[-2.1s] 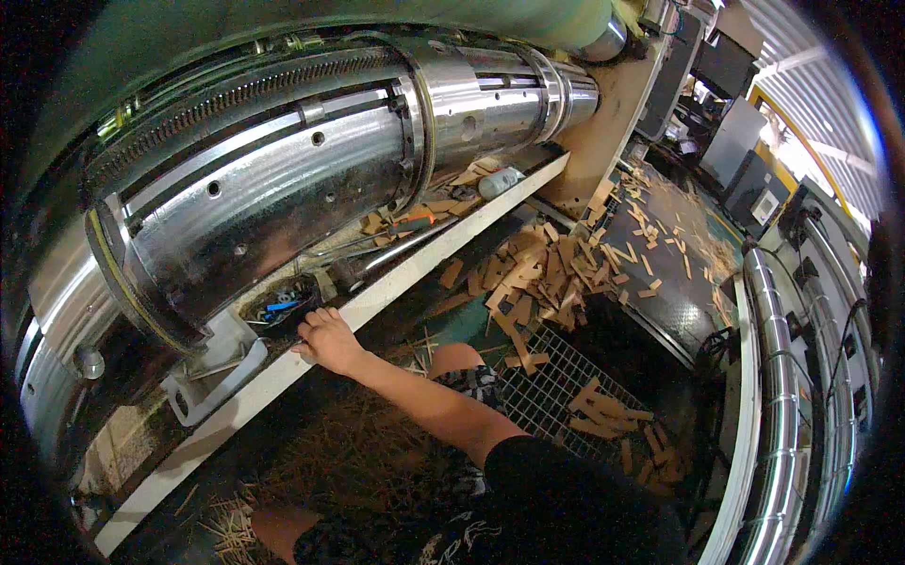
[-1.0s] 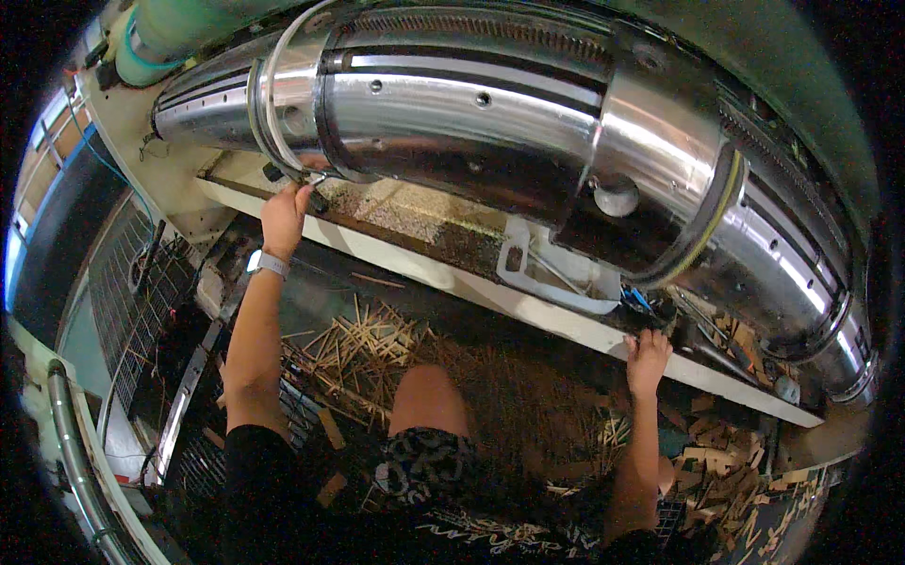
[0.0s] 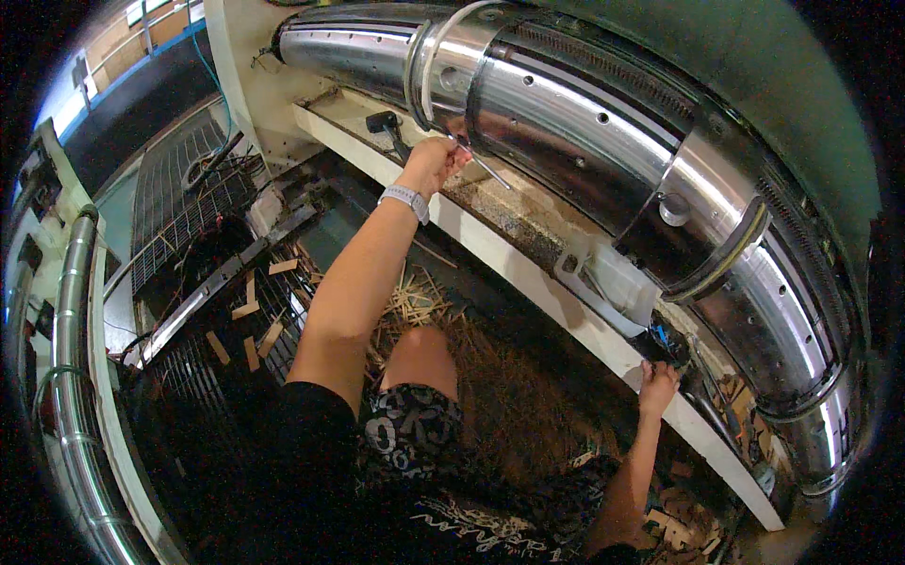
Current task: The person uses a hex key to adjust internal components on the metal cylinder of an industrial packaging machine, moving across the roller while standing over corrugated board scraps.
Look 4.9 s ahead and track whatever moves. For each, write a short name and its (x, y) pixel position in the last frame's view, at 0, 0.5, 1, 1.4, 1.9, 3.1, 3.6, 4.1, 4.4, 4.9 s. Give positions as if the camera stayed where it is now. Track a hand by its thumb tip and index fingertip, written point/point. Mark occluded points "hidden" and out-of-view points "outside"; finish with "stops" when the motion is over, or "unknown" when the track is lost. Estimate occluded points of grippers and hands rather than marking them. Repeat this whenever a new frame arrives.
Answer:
silver L-shaped hex key: (481, 164) (486, 161) (409, 114) (435, 124) (417, 127) (415, 121) (585, 245) (592, 234) stops
left hand: (453, 137)/(458, 144) (461, 135)/(467, 141) (411, 118)/(412, 112) (433, 125)/(435, 108) (417, 108)/(435, 119) (409, 115)/(417, 114) (562, 246)/(577, 239) (567, 237)/(583, 230) (568, 228)/(584, 225) (566, 240)/(580, 234)

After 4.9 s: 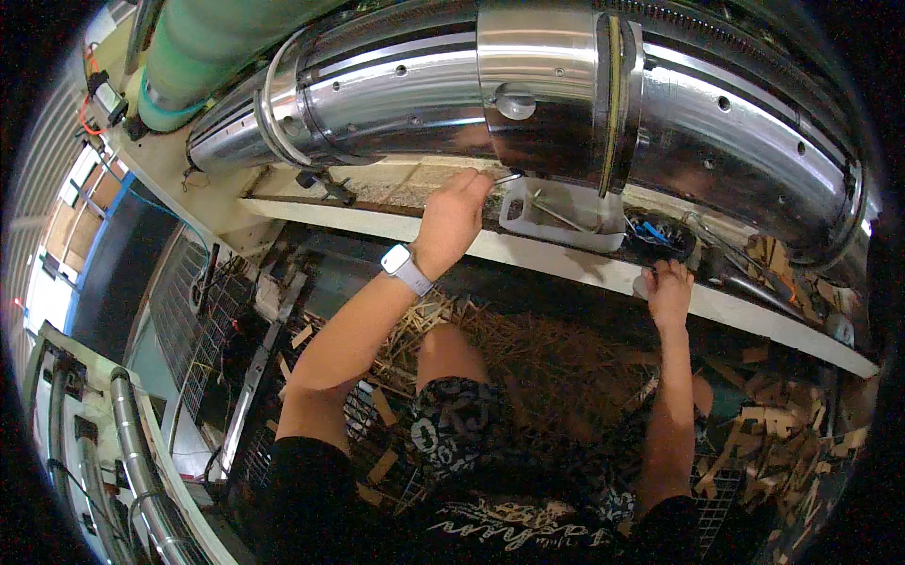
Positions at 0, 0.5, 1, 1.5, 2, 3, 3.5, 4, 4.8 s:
silver L-shaped hex key: (501, 181) (482, 184) (483, 187) (496, 190) (502, 188) (514, 193) (521, 194) (563, 202) (451, 204)
left hand: (476, 198)/(486, 185) (486, 188)/(465, 195) (484, 191)/(458, 206) (505, 195)/(475, 213) (509, 193)/(482, 199) (514, 196)/(490, 200) (519, 196)/(495, 199) (567, 221)/(570, 242) (462, 200)/(464, 189)
right hand: (645, 272)/(658, 270) (643, 273)/(655, 270) (639, 272)/(650, 271) (647, 275)/(658, 276) (513, 221)/(492, 210) (478, 199)/(458, 191) (470, 206)/(456, 198) (560, 259)/(549, 243) (705, 273)/(721, 275)

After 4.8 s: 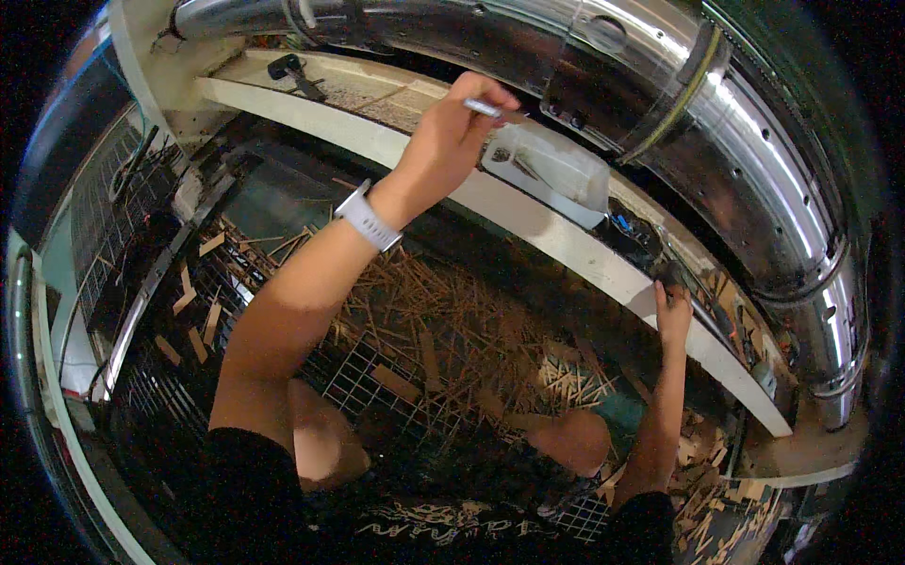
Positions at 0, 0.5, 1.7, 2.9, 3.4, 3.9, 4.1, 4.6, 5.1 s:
silver L-shaped hex key: (485, 109) (546, 87) (528, 137) (532, 121) (533, 128) (526, 132) (532, 183) (579, 184) (576, 188)
left hand: (499, 109)/(505, 100) (532, 99)/(543, 93) (504, 146)/(502, 137) (523, 125)/(505, 119) (533, 137)/(506, 121) (534, 132)/(504, 124) (549, 188)/(529, 200) (579, 155)/(581, 167) (577, 176)/(574, 183)
right hand: (659, 282)/(670, 291) (657, 286)/(670, 288) (645, 288)/(658, 293) (599, 263)/(596, 253) (509, 119)/(472, 98) (505, 124)/(469, 110) (531, 198)/(509, 202) (616, 257)/(628, 261) (609, 262)/(626, 268)

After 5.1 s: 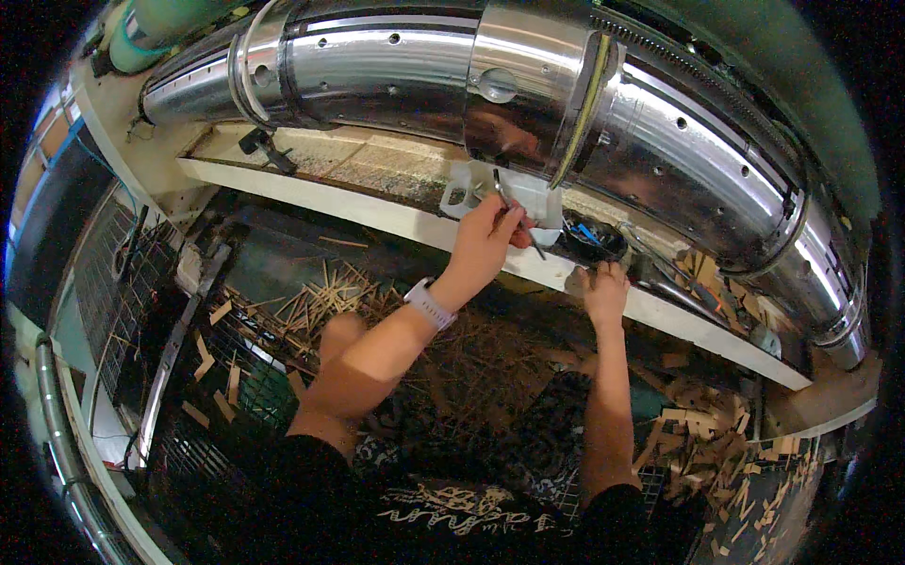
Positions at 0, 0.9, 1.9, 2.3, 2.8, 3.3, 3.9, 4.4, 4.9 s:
silver L-shaped hex key: (518, 219) (488, 161) (501, 165) (493, 172) (552, 203) (491, 229) (672, 317) (675, 301) (704, 302)
left hand: (515, 208)/(516, 214) (475, 163)/(491, 146) (502, 156)/(519, 153) (487, 162)/(504, 170) (546, 223)/(539, 192) (498, 213)/(504, 179) (660, 321)/(661, 313) (670, 317)/(666, 311) (615, 289)/(612, 268)
right hand: (580, 269)/(598, 271) (579, 274)/(596, 273) (582, 275)/(597, 272) (583, 276)/(598, 271) (586, 282)/(598, 275) (588, 279)/(601, 273) (592, 277)/(597, 272) (649, 337)/(643, 325) (701, 305)/(694, 307)

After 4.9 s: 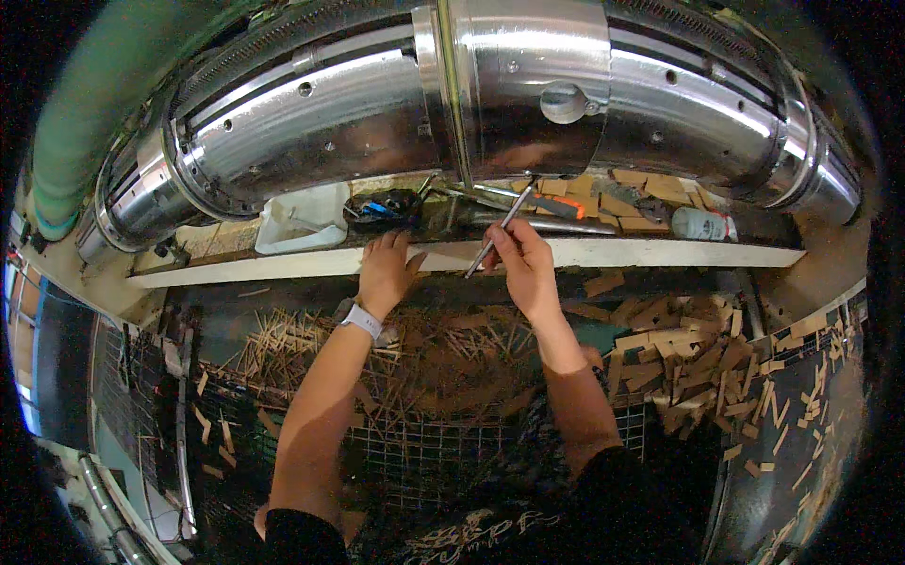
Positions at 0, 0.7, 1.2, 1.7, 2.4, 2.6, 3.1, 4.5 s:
silver L-shaped hex key: (501, 229) (475, 215) (498, 232) (513, 219) (559, 205) (559, 196) (566, 205) (588, 172)
left hand: (420, 253)/(407, 234) (422, 258)/(404, 239) (424, 253)/(404, 245) (427, 249)/(404, 242) (424, 251)/(405, 250) (424, 249)/(406, 245) (430, 243)/(413, 242) (438, 244)/(416, 236)
right hand: (494, 235)/(490, 240) (489, 206)/(468, 211) (508, 223)/(490, 239) (523, 224)/(507, 254) (580, 199)/(591, 224) (586, 193)/(590, 206) (569, 212)/(572, 211) (552, 185)/(550, 174)

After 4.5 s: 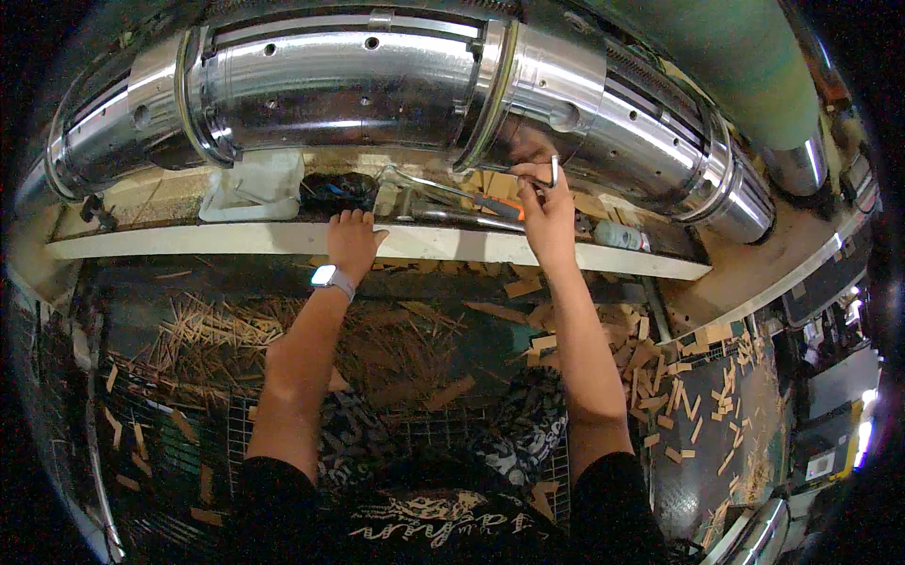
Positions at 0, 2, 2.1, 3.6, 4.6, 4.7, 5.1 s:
silver L-shaped hex key: (553, 174) (500, 224) (501, 221) (495, 212) (533, 195) (537, 194) (587, 206)
left hand: (385, 232)/(364, 222) (391, 242)/(371, 230) (391, 242)/(370, 231) (367, 232)/(350, 233) (374, 222)/(361, 226) stops
right hand: (521, 180)/(521, 171) (509, 214)/(494, 222) (509, 212)/(493, 221) (507, 205)/(484, 245) (546, 205)/(563, 205) (546, 206)/(562, 205) (568, 198)/(563, 195)

